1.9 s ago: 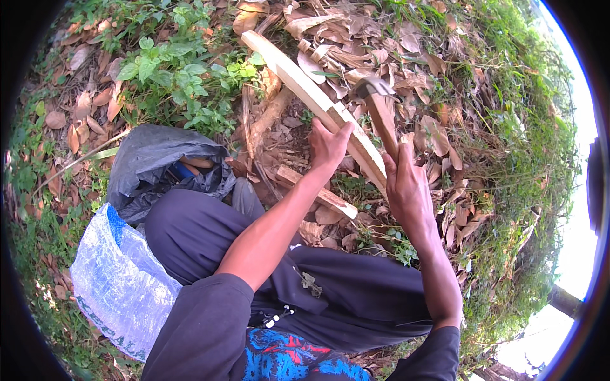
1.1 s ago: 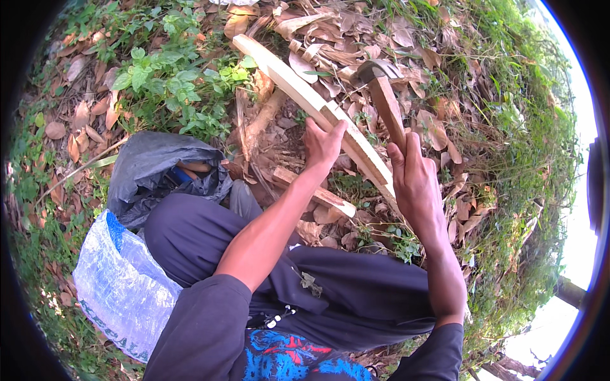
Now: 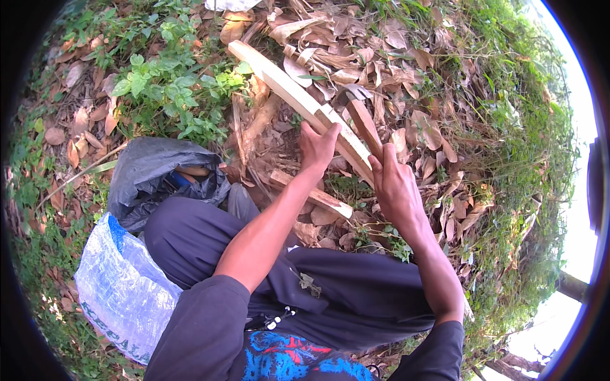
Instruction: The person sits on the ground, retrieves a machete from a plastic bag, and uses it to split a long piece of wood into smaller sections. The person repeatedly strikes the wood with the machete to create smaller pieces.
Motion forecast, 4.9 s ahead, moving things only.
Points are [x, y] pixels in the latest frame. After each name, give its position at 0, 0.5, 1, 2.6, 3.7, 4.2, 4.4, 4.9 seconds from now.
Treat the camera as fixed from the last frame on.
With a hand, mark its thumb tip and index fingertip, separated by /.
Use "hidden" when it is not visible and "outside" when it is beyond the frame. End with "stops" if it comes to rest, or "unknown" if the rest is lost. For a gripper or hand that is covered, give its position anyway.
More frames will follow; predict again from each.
claw hammer with wooden handle: [364, 124] [371, 112] [379, 108] [370, 126] [347, 122] stops
short wooden strip: [354, 143] [350, 140] [351, 141] [352, 143] [368, 143] stops
left hand: [340, 124]/[314, 123] [337, 124]/[313, 124] [335, 124]/[311, 123] [336, 126]/[315, 123] [311, 126]/[296, 117] [323, 108]/[322, 102] stops
right hand: [375, 155]/[386, 159] [380, 151]/[390, 155] [383, 151]/[393, 154] [378, 162]/[387, 165] [348, 156]/[359, 137] [346, 156]/[360, 144] stops

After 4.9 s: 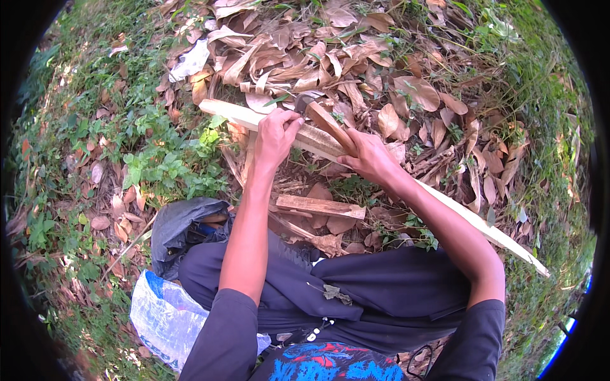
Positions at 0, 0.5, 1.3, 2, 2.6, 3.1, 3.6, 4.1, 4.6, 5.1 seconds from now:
claw hammer with wooden handle: [329, 124] [327, 124] [348, 98] [336, 106] [343, 84] [345, 78] [339, 82] [336, 107] [341, 93] [342, 82]
right hand: [339, 158]/[351, 141] [337, 157]/[351, 143] [364, 123]/[376, 118] [356, 123]/[369, 117] [360, 109]/[376, 106] [361, 107]/[376, 105] [361, 109]/[376, 110] [358, 122]/[374, 118] [364, 111]/[378, 110] [359, 107]/[376, 108]

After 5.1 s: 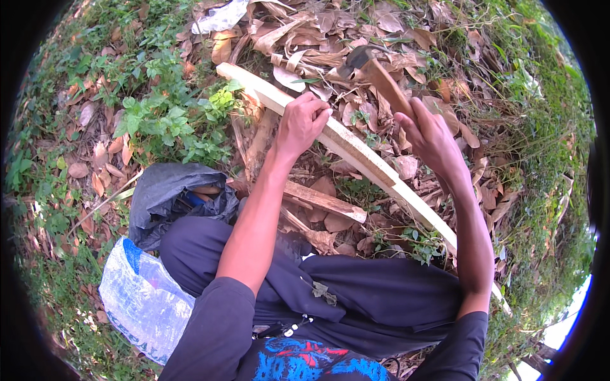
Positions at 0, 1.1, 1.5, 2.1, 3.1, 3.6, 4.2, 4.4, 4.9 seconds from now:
claw hammer with wooden handle: [385, 85] [375, 100] [382, 90] [377, 99] [401, 74] [394, 104] [396, 127] [393, 129] [395, 140]
left hand: [329, 111]/[326, 106] [330, 112]/[327, 107] [330, 112]/[327, 107] [329, 113]/[328, 110] [326, 115]/[325, 110] [331, 124]/[326, 108] [330, 139]/[326, 115] [318, 135]/[326, 116] [316, 136]/[324, 118]
right hand: [397, 115]/[408, 120] [393, 122]/[406, 128] [396, 119]/[407, 124] [392, 126]/[405, 128] [401, 112]/[414, 124] [405, 137]/[420, 146] [406, 157]/[421, 166] [402, 159]/[417, 167] [406, 180]/[422, 188]

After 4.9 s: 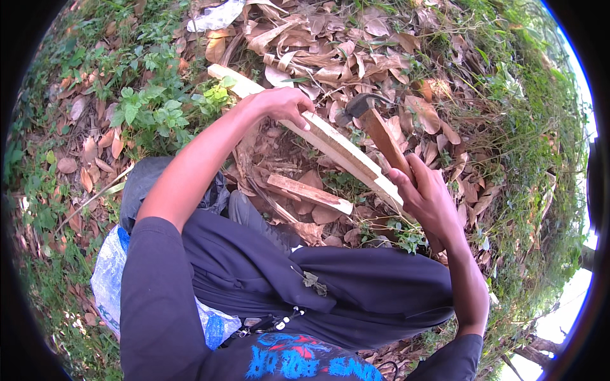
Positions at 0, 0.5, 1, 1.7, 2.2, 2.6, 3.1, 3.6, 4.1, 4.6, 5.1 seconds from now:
claw hammer with wooden handle: [380, 133] [361, 115] [363, 103] [377, 85] [361, 104] [362, 104] [378, 84] [366, 93] [363, 106] [381, 85] [387, 78]
right hand: [391, 169]/[406, 178] [377, 143]/[380, 149] [378, 127]/[387, 129] [387, 110]/[398, 128] [377, 119]/[391, 130] [379, 120]/[393, 133] [388, 109]/[400, 124] [376, 116]/[388, 125] [383, 123]/[393, 130] [391, 111]/[402, 123] [391, 109]/[403, 120]

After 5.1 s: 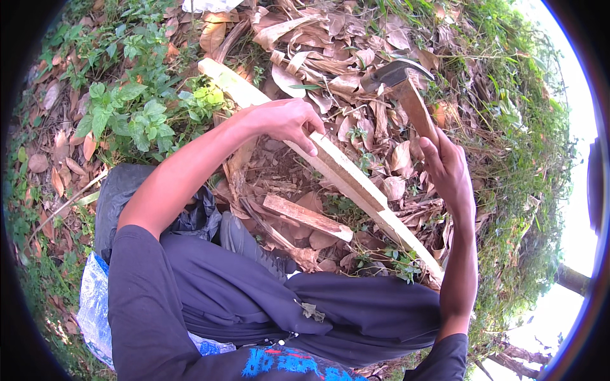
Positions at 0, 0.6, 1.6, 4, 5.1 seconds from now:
claw hammer with wooden handle: [414, 105] [373, 137] [382, 128] [401, 114] [407, 112]
right hand: [414, 142]/[420, 152] [391, 163]/[403, 170] [405, 163]/[410, 174] [417, 150]/[420, 165] [411, 150]/[414, 162]

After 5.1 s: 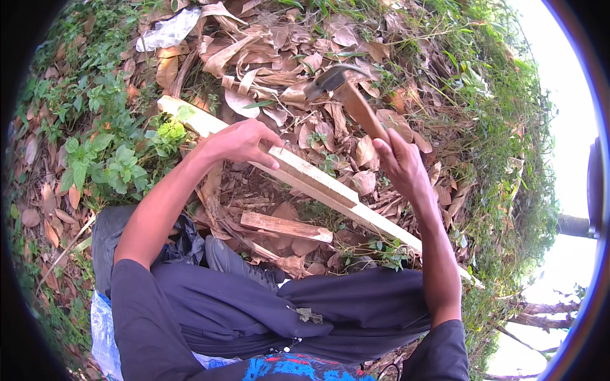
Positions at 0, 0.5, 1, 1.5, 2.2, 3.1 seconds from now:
claw hammer with wooden handle: [358, 108] [332, 139] [333, 131] [358, 110] [332, 139] [351, 122]
right hand: [368, 144]/[376, 153] [357, 159]/[371, 165] [358, 154]/[372, 161] [373, 141]/[385, 150] [357, 161]/[371, 166] [369, 152]/[381, 161]

